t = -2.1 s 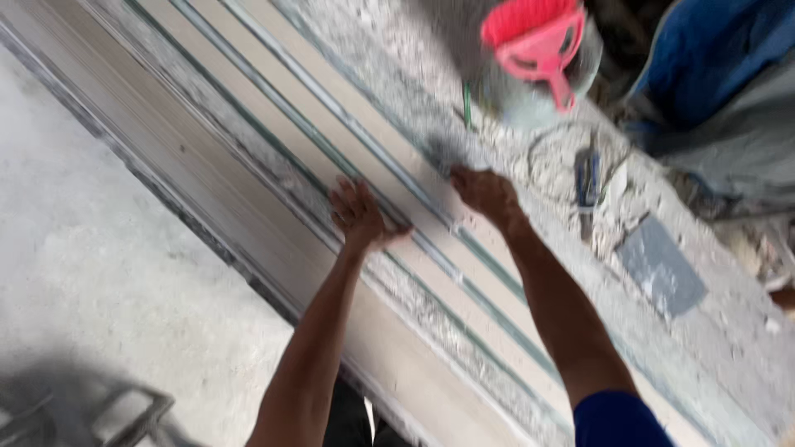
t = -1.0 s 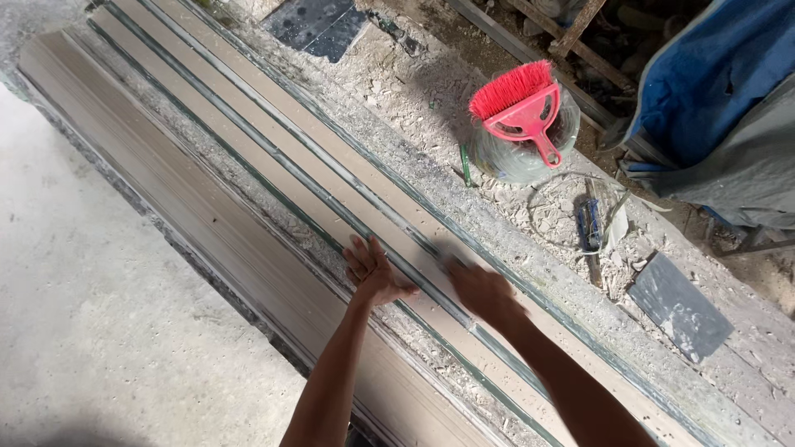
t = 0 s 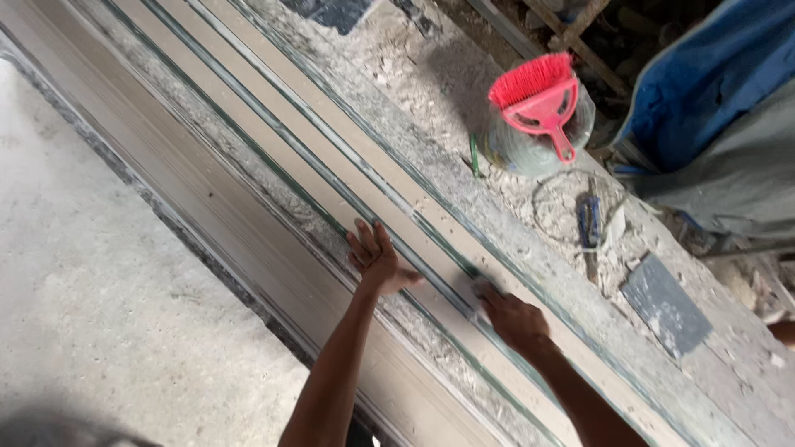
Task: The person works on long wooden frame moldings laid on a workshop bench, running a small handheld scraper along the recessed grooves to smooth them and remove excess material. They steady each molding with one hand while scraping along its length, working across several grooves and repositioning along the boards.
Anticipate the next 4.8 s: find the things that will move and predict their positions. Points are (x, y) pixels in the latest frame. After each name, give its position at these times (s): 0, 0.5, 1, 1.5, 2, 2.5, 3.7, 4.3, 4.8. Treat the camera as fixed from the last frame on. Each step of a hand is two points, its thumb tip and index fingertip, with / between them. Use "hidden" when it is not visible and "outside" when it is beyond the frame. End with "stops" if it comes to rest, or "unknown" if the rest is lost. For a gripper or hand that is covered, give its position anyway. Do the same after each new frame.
small metal scraper with wooden handle: (484, 291) (447, 253) (442, 280) (483, 327) (350, 199) (401, 253) (436, 249) (394, 206) (359, 166)
left hand: (424, 279)/(372, 226) (425, 270)/(379, 220) (327, 261)/(285, 241) (325, 272)/(290, 251) (339, 292)/(310, 265) (322, 171)/(281, 154) (330, 190)/(278, 164) (335, 192)/(276, 158) (330, 197)/(280, 165)
right hand: (481, 300)/(480, 281) (443, 260)/(443, 241) (446, 296)/(436, 277) (486, 333)/(471, 313) (355, 223)/(356, 208) (400, 272)/(402, 256) (424, 254)/(425, 237) (386, 212)/(386, 198) (359, 177)/(365, 167)

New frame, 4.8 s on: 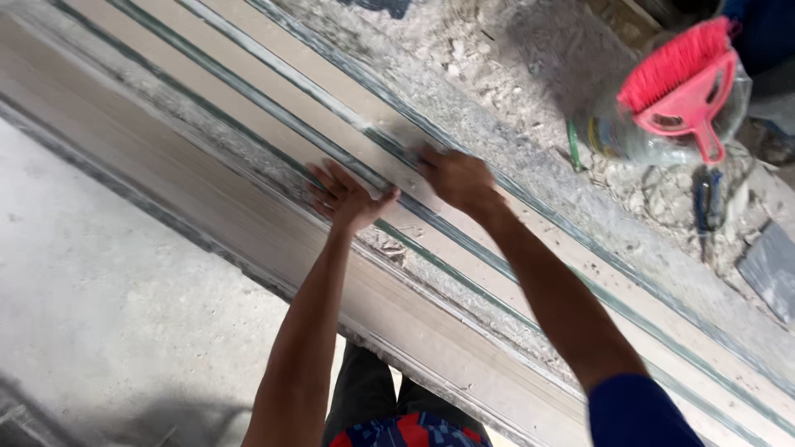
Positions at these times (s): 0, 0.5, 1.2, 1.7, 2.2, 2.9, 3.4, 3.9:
small metal scraper with wooden handle: (424, 159) (494, 172) (388, 137) (390, 139) (468, 230) (419, 198) (320, 124) (328, 141)
left hand: (395, 197)/(331, 169) (394, 201)/(329, 173) (403, 191)/(330, 164) (406, 189)/(332, 162) (393, 196)/(335, 156) (362, 204)/(330, 155) (351, 210)/(353, 178) (274, 102)/(222, 79)
right hand: (428, 175)/(429, 158) (497, 184)/(497, 176) (394, 156)/(398, 143) (390, 152)/(394, 138) (460, 233)/(456, 216) (418, 210)/(416, 190) (332, 146)/(337, 132) (334, 165)/(335, 145)

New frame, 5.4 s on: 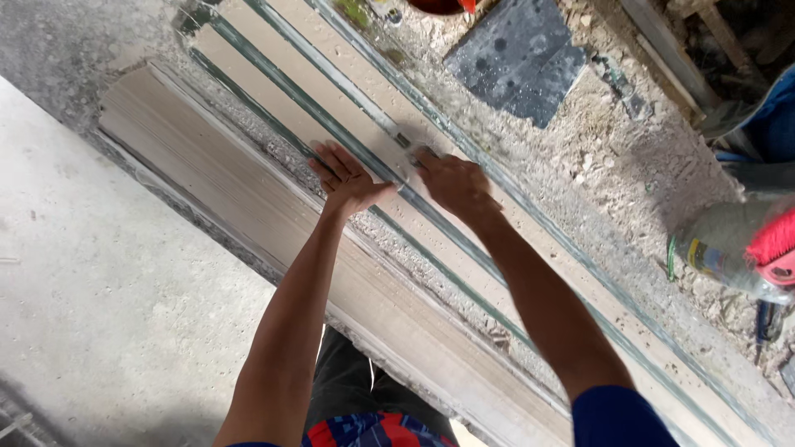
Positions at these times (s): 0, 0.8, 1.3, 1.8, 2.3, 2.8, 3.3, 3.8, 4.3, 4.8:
small metal scraper with wooden handle: (419, 155) (453, 175) (412, 141) (368, 97) (410, 141) (384, 122) (341, 78) (337, 74) (373, 80) (353, 31)
left hand: (395, 181)/(334, 154) (406, 194)/(338, 146) (403, 197)/(337, 143) (414, 210)/(354, 159) (361, 144)/(291, 99) (358, 156)/(288, 94) stops
right hand: (422, 173)/(425, 153) (445, 181)/(447, 167) (410, 156)/(415, 142) (368, 113)/(376, 101) (405, 153)/(408, 136) (379, 134)/(382, 118) (336, 86)/(341, 74) (330, 85)/(335, 70) (368, 88)/(375, 85) (354, 42)/(359, 36)

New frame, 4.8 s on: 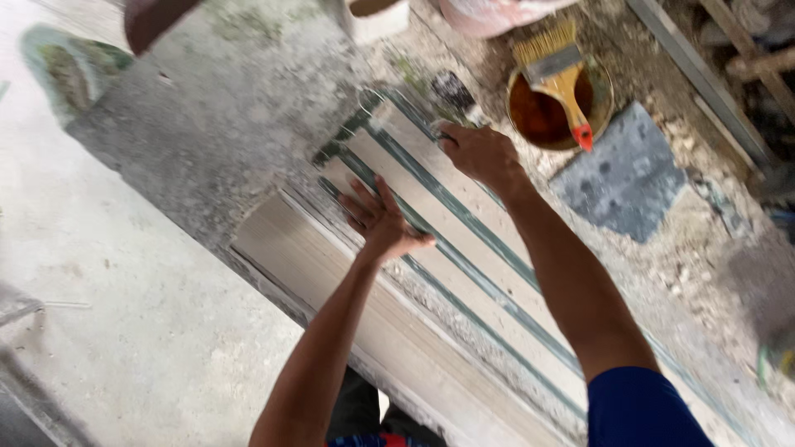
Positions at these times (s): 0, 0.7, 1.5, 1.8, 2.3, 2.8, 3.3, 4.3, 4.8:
small metal scraper with wooden handle: (443, 130) (492, 187) (474, 172) (524, 227) (469, 169) (561, 347) (527, 322) (415, 221) (545, 406)
left hand: (435, 239)/(373, 180) (433, 240)/(368, 181) (434, 239)/(370, 179) (430, 239)/(367, 178) (424, 233)/(360, 171) (420, 232)/(360, 174) (405, 241)/(368, 171) (405, 207)/(378, 177) (380, 311)/(346, 263)
right hand: (446, 142)/(447, 132) (486, 197)/(485, 189) (474, 185)/(473, 174) (529, 245)/(527, 228) (476, 187)/(478, 180) (554, 357)/(554, 340) (520, 334)/(522, 309) (420, 240)/(423, 226) (532, 404)/(527, 388)

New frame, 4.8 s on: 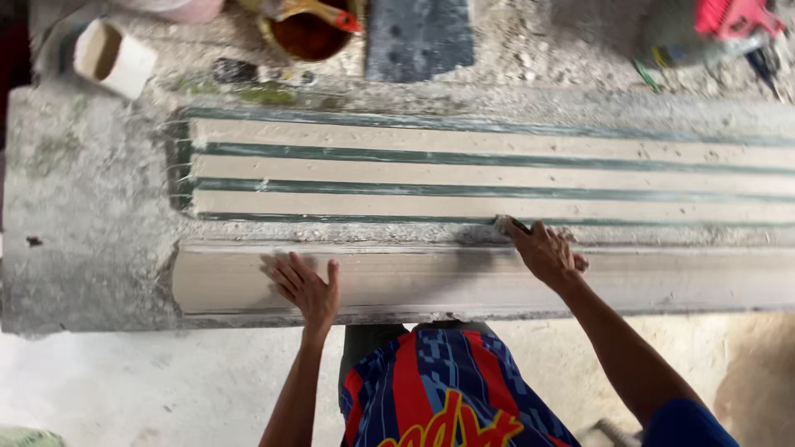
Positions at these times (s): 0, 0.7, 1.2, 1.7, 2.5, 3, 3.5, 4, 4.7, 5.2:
small metal scraper with wooden handle: (512, 226) (565, 231) (427, 269) (424, 292) (303, 280) (316, 284) (308, 288) (314, 286) (263, 298) (251, 307)
left hand: (334, 260)/(287, 249) (339, 281)/(299, 256) (363, 294)/(332, 268) (338, 315)/(328, 325) (226, 295)/(210, 285) (235, 290)/(212, 271) (230, 298)/(206, 272) (236, 293)/(205, 275) (209, 300)/(192, 270) (203, 300)/(188, 270)
right hand: (499, 233)/(492, 225) (569, 242)/(549, 230) (439, 279)/(425, 262) (430, 303)/(420, 284) (310, 288)/(318, 277) (318, 289)/(327, 282) (311, 291)/(320, 290) (318, 297)/(321, 281) (281, 315)/(269, 297) (264, 319)/(257, 305)

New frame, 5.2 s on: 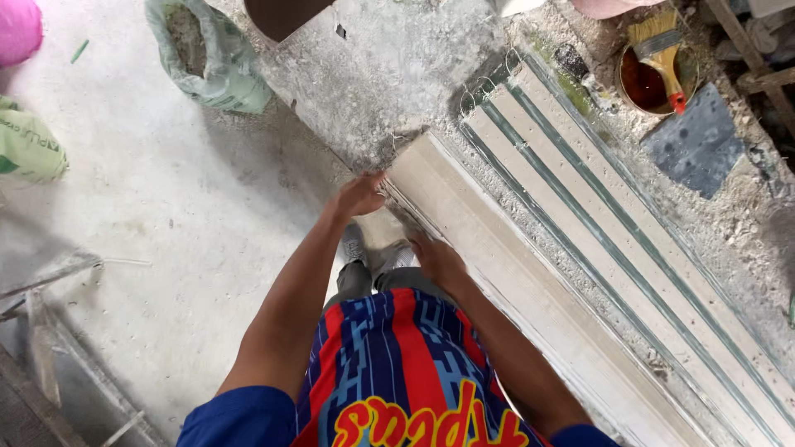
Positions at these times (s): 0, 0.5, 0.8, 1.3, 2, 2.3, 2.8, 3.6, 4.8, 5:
small metal scraper with wooden handle: (409, 230) (419, 226) (419, 221) (411, 210) (395, 185) (418, 215) (399, 195) (413, 212) (420, 263) (383, 228)
left hand: (383, 194)/(387, 164) (382, 195)/(387, 162) (384, 197)/(385, 164) (385, 201)/(386, 167) (389, 196)/(392, 160) (384, 198)/(387, 162) (379, 201)/(385, 168) (374, 206)/(377, 181) (440, 230)/(462, 207) (428, 232)/(457, 209)
right hand: (413, 246)/(411, 232) (434, 246)/(437, 241) (437, 238)/(436, 245) (419, 221)/(420, 229) (405, 199)/(408, 198) (424, 224)/(432, 229) (408, 208)/(412, 212) (419, 218)/(425, 224) (422, 266)/(419, 271) (381, 236)/(389, 233)

